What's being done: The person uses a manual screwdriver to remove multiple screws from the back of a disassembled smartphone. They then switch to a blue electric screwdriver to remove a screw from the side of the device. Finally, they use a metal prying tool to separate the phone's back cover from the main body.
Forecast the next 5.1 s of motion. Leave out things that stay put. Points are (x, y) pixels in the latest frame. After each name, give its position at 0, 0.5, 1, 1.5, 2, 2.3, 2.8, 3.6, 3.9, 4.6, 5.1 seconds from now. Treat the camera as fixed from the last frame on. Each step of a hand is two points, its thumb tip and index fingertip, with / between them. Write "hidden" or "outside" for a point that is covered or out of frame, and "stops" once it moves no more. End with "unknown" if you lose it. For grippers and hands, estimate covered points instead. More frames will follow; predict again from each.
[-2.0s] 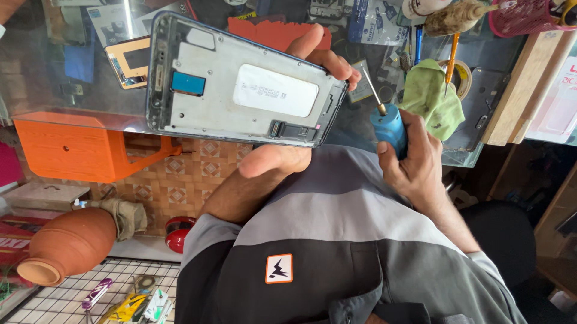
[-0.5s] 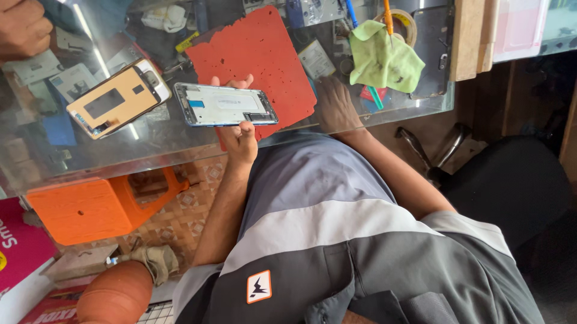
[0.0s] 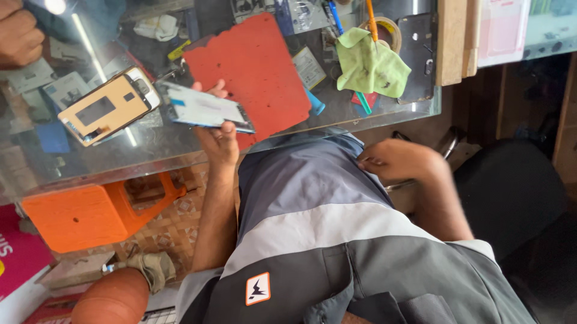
disassembled smartphone body: (206, 108) (237, 107) (248, 116) (251, 109) (254, 109) (253, 109) (253, 109) (251, 107) stops
metal tweezers: hidden hidden hidden (302, 82) (300, 99) (298, 100) (294, 92) (288, 85) (282, 81) stops
red work mat: (251, 76) (283, 84) (272, 82) stops
left hand: (229, 125)/(196, 83) (272, 130)/(228, 82) (284, 124)/(237, 96) (284, 115)/(243, 92) (287, 113)/(247, 93) (285, 112)/(246, 91) (285, 112)/(246, 92) (283, 109)/(242, 91) (284, 110)/(244, 92) (282, 111)/(242, 94) (280, 114)/(240, 92)

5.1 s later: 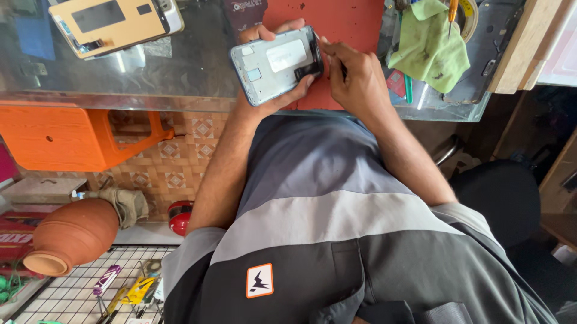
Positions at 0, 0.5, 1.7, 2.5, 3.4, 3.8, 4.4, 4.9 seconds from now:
disassembled smartphone body: (277, 66) (265, 61) (286, 84) (278, 90) (249, 101) (264, 116) (313, 151) (302, 138)
metal tweezers: (322, 42) (328, 43) (340, 88) (357, 92) (358, 75) (365, 82) (362, 61) (391, 72)
left hand: (311, 80)/(275, 43) (299, 84)/(266, 39) (311, 137)/(307, 48) (315, 139)/(290, 52) (278, 154)/(258, 60) (296, 164)/(281, 78) (344, 157)/(321, 123) (334, 163)/(321, 97)
right hand: (332, 54)/(324, 45) (338, 50)/(332, 36) (339, 91)/(343, 83) (345, 82)/(351, 84) (352, 96)/(353, 96) (344, 93)/(350, 92) (355, 72)/(363, 68) (372, 72)/(377, 70)

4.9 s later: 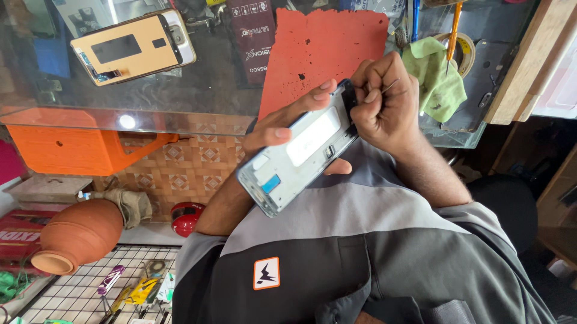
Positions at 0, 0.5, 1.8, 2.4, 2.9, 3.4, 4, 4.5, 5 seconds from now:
disassembled smartphone body: (302, 148) (276, 152) (288, 92) (276, 64) (281, 58) stops
metal tweezers: (386, 89) (405, 80) (338, 112) (352, 69) (361, 75) (376, 71) stops
grimy bottle with nozzle: hidden (445, 1) (445, 1) (445, 1) hidden hidden (365, 115) stops
left hand: (332, 173)/(320, 112) (292, 208)/(284, 123) (311, 143)/(293, 48) (279, 67)/(277, 38) (285, 62)/(259, 26) (285, 61)/(250, 23) stops
right hand: (369, 89)/(373, 87) (378, 96)/(374, 84) (342, 117)/(349, 107) (361, 85)/(361, 79) (364, 77)/(372, 72) unknown

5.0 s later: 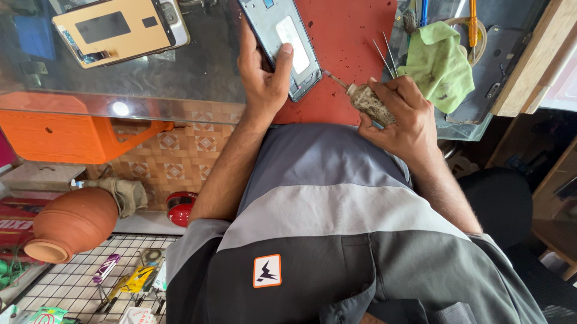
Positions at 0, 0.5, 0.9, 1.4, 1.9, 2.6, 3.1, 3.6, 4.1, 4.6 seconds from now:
disassembled smartphone body: (282, 41) (281, 45) (278, 51) (291, 63) (304, 76) (312, 83) (309, 81) (309, 79) (301, 64) (307, 61)
grimy bottle with nozzle: (370, 103) (372, 104) (371, 111) (373, 96) (388, 68) (373, 71) (391, 70) (388, 71) (377, 102) (400, 117)
left hand: (286, 47)/(248, 5) (284, 48)/(252, 4) (279, 51)/(263, 8) (291, 68)/(283, 19) (303, 83)/(290, 22) (313, 91)/(306, 27) (310, 86)/(300, 24) (310, 83)/(299, 22) (303, 69)/(288, 13) (308, 61)/(295, 29)
right hand: (367, 116)/(371, 82) (368, 114)/(373, 79) (369, 120)/(370, 86) (371, 105)/(375, 68) (382, 81)/(393, 41) (371, 82)/(379, 35) (381, 79)/(392, 35) (378, 81)/(388, 37) (370, 110)/(377, 74) (389, 123)/(397, 92)

